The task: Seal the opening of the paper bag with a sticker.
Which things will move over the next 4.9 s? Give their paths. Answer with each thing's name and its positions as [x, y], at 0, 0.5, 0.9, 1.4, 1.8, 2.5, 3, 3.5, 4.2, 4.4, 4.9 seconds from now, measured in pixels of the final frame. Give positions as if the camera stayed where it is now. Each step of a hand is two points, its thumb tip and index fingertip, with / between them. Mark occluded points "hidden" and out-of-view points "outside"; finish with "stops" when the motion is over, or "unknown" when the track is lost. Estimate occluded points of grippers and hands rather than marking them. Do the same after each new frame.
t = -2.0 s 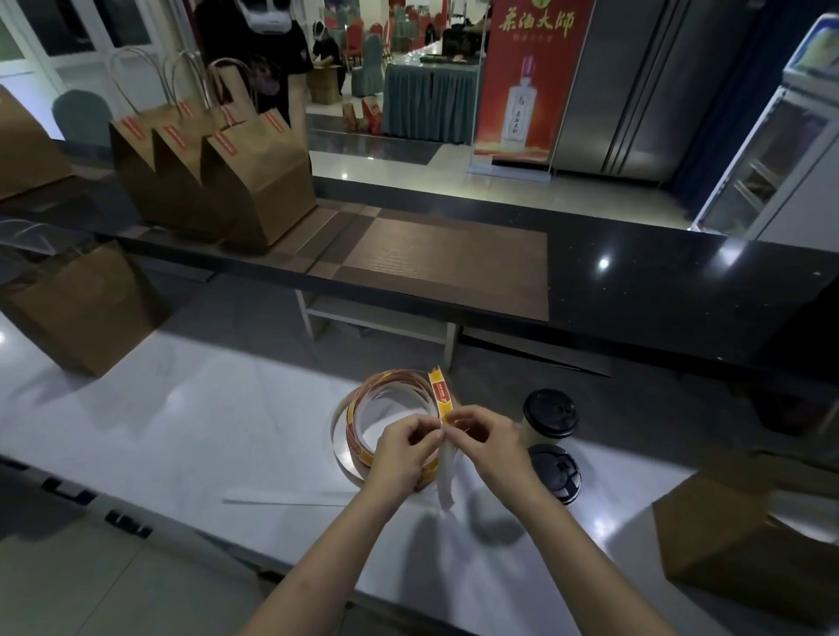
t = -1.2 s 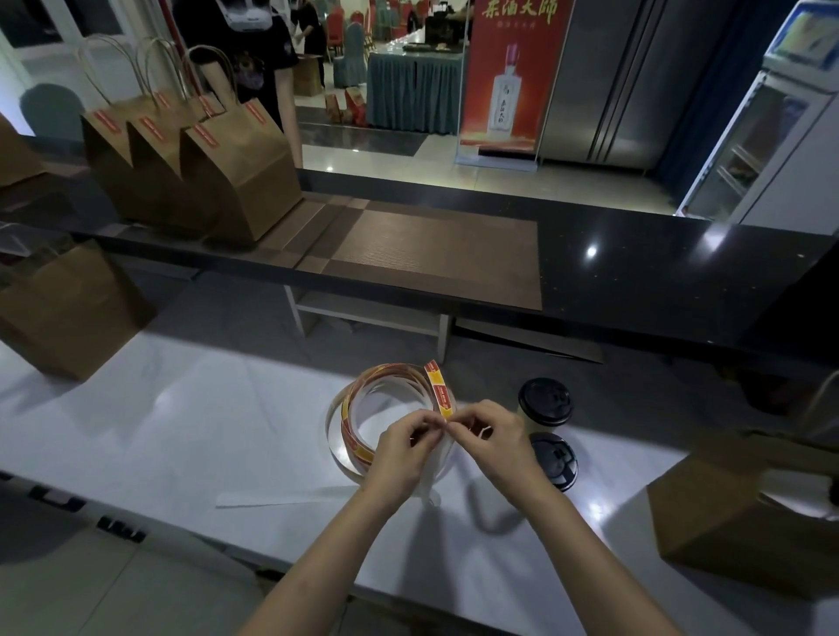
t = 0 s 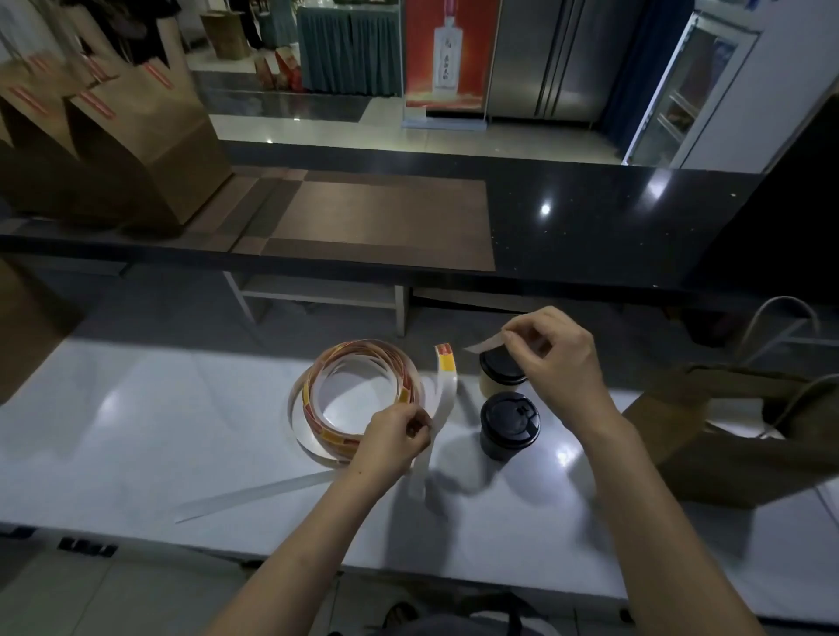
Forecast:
red and yellow sticker: [486, 344] [499, 355] [495, 353] [590, 335] [715, 329] [735, 340] [736, 342] [712, 334] [699, 346] [701, 345] [744, 364]
brown paper bag with handles: [732, 435] [732, 435] [732, 435] [732, 435] [732, 435] outside outside outside outside outside outside
left hand: [426, 428]/[430, 423] [430, 433]/[424, 436] [425, 397]/[412, 410] [529, 356]/[516, 367] [659, 371]/[642, 372] [717, 435]/[683, 349] [699, 417]/[682, 375] [694, 411]/[693, 393] [670, 404]/[679, 401] [669, 403]/[670, 399] [668, 404]/[679, 402]
right hand: [509, 337]/[506, 336] [518, 353]/[514, 349] [527, 355]/[516, 344] [625, 339]/[621, 327] [755, 340]/[760, 322] [757, 378]/[769, 337] [736, 416]/[761, 335] [721, 407]/[722, 338] [716, 402]/[718, 342] [715, 402]/[719, 343] [766, 361]/[791, 311]

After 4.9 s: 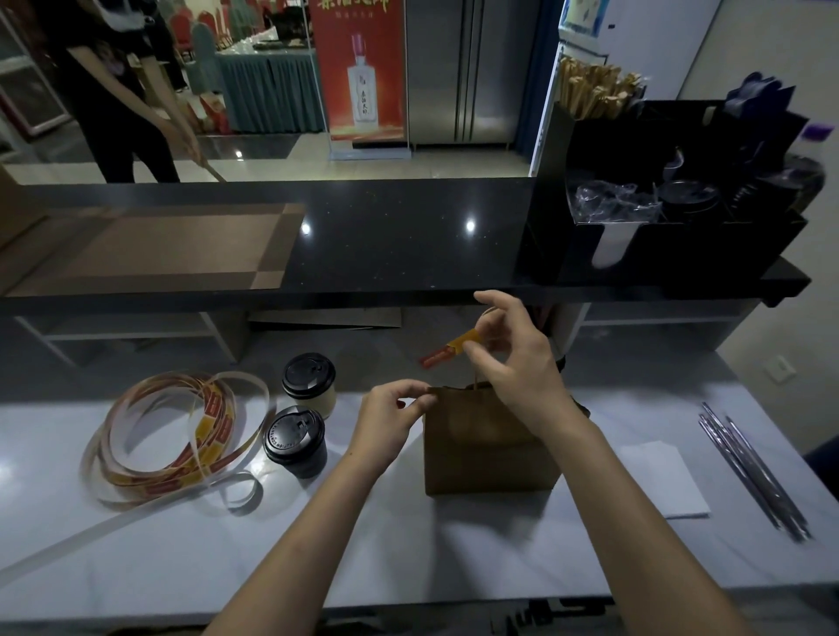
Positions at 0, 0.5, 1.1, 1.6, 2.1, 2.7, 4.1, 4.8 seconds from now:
red and yellow sticker: [447, 350] [454, 389] [451, 384] [450, 385] [451, 384] [449, 389] [448, 395] [452, 399]
brown paper bag with handles: [492, 439] [491, 441] [491, 441] [491, 441] [494, 442] [494, 439] [495, 438] [528, 436]
left hand: [432, 398]/[436, 395] [431, 398]/[442, 389] [433, 397]/[439, 392] [434, 398]/[439, 395] [435, 398]/[442, 393] [435, 395]/[442, 393] [437, 397]/[444, 392] [323, 373]/[333, 369]
right hand: [467, 346]/[475, 296] [456, 380]/[436, 329] [453, 383]/[435, 332] [450, 390]/[435, 340] [450, 393]/[448, 371] [452, 390]/[450, 373] [446, 402]/[443, 384] [376, 364]/[370, 350]

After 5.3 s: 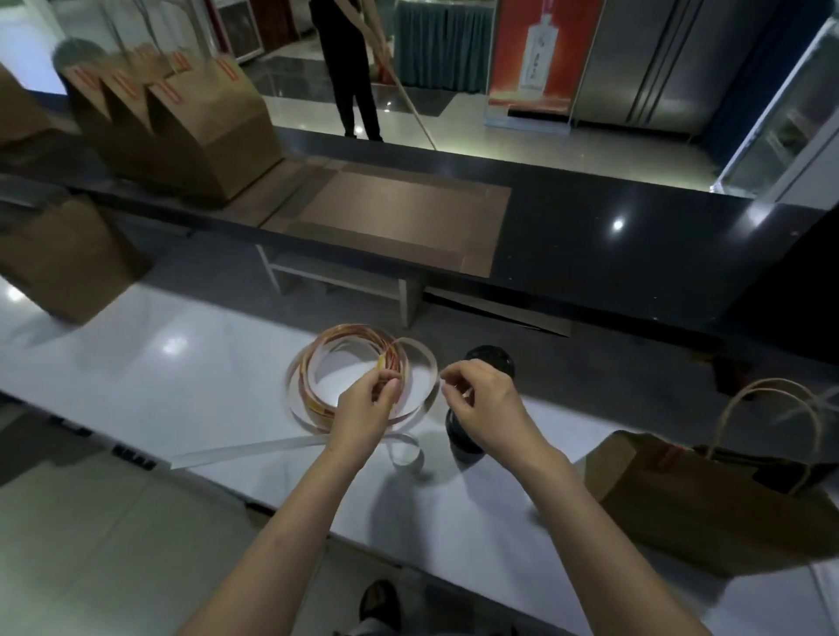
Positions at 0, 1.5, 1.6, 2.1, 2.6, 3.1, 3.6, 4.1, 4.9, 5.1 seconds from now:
red and yellow sticker: hidden [385, 369] [388, 370] [395, 363] [398, 362] [399, 363] [413, 346] [420, 315] [458, 337] [507, 334]
left hand: [393, 382]/[400, 380] [372, 397]/[377, 394] [378, 397]/[383, 394] [385, 393]/[392, 386] [385, 394]/[399, 385] [386, 397]/[399, 389] [379, 394]/[387, 391] [375, 397]/[382, 394] [403, 365]/[405, 366] [452, 355]/[454, 356]
right hand: [448, 388]/[443, 381] [385, 405]/[385, 402] [384, 404]/[386, 403] [387, 388]/[390, 384] [395, 387]/[397, 383] [405, 382]/[403, 381] [430, 336]/[429, 333] [445, 309]/[445, 305] [492, 342]/[485, 334] [546, 343]/[539, 335]

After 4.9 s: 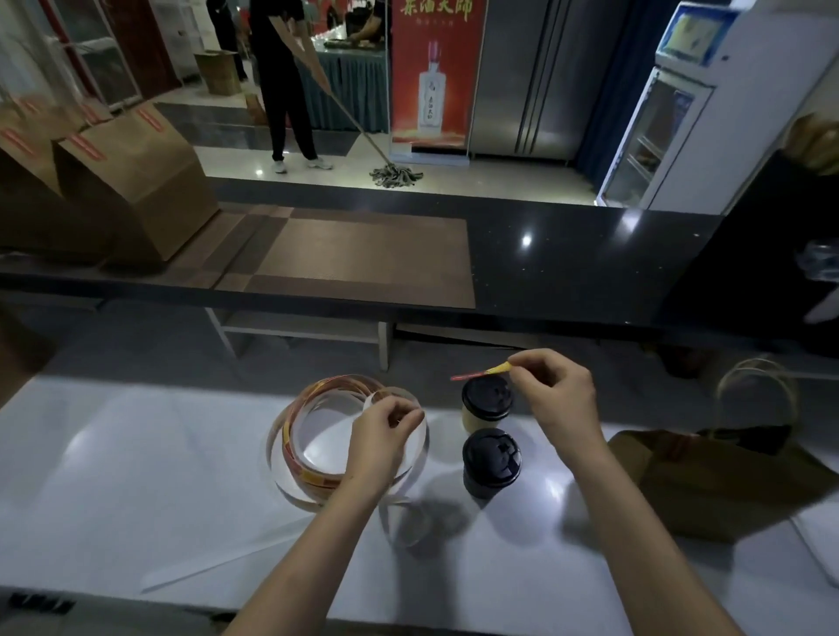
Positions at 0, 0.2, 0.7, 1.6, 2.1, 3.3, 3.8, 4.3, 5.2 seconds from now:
red and yellow sticker: [480, 372] [532, 361] [754, 347] outside outside [838, 399] outside [826, 452] [799, 449]
brown paper bag with handles: [718, 483] [718, 483] [718, 483] [708, 483] [696, 483] [696, 485] [688, 485] [697, 486] [687, 486]
left hand: [418, 411]/[420, 411] [474, 392]/[476, 392] [674, 382]/[683, 380] [801, 453]/[771, 406] [782, 450]/[766, 418] [779, 444]/[768, 442] stops
right hand: [514, 371]/[509, 364] [570, 363]/[566, 357] [804, 351]/[811, 339] outside [836, 477]/outside [818, 456]/outside outside [810, 452]/[824, 393] [792, 453]/[802, 433]

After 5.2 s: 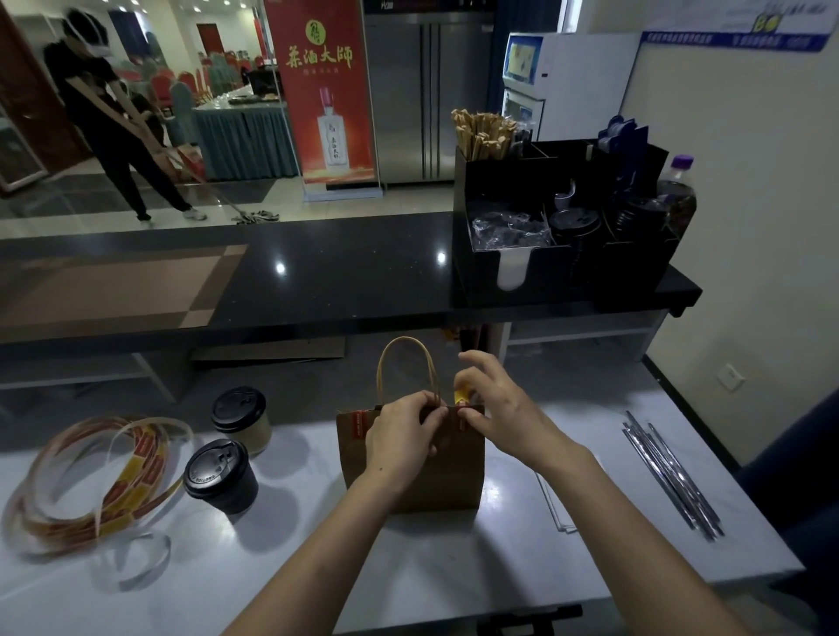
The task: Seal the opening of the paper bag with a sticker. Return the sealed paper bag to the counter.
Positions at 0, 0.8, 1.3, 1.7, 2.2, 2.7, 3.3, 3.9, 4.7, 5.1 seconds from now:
red and yellow sticker: [361, 425] [360, 423] [360, 424] [360, 424] [361, 424] [357, 422] [157, 375] outside outside outside
red and yellow sticker: [461, 404] [465, 413] [465, 420] [459, 411] [459, 413] [463, 416] [298, 349] outside hidden hidden
brown paper bag with handles: [413, 460] [414, 459] [414, 460] [418, 457] [415, 457] [417, 458] [275, 418] [44, 422] outside outside
left hand: [444, 405]/[443, 404] [446, 405]/[445, 405] [444, 410]/[443, 403] [392, 391]/[391, 387] [355, 409]/[353, 404] [343, 415]/[350, 416] [136, 368]/[143, 368] outside outside outside
right hand: [462, 409]/[458, 388] [463, 421]/[461, 416] [466, 428]/[460, 419] [452, 420]/[454, 408] [455, 418]/[457, 411] [468, 415]/[464, 415] [305, 344]/[301, 344] outside/[8, 307] outside outside

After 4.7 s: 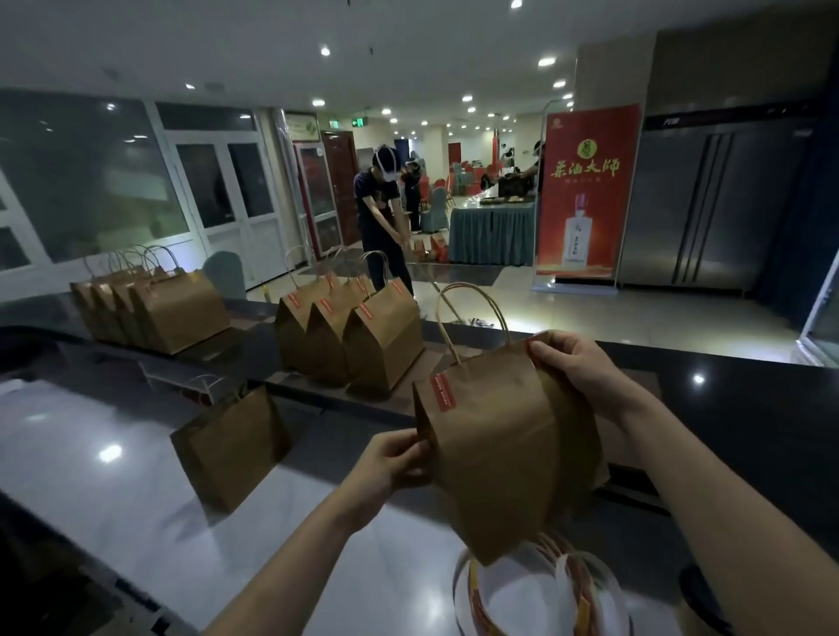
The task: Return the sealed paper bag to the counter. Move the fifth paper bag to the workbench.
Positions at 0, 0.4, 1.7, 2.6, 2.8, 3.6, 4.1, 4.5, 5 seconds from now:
red and yellow sticker: [443, 391] [428, 354] hidden hidden hidden hidden hidden hidden hidden
brown paper bag with handles: [509, 446] [478, 408] [436, 341] [427, 342] [426, 342] [430, 349] stops
left hand: [428, 438]/[445, 441] [411, 398]/[424, 397] [393, 339]/[404, 329] [387, 336]/[393, 325] [385, 338]/[393, 325] [310, 324]/[316, 317] [207, 370]/[213, 363] [168, 406]/[175, 402] [192, 422]/[181, 423]
right hand: [530, 346]/[523, 351] [489, 330]/[492, 306] [421, 355]/[444, 318] [424, 360]/[438, 328] [424, 360]/[437, 330] [360, 309]/[355, 298] [260, 348]/[253, 340] [245, 372]/[239, 368] [241, 386]/[245, 385]

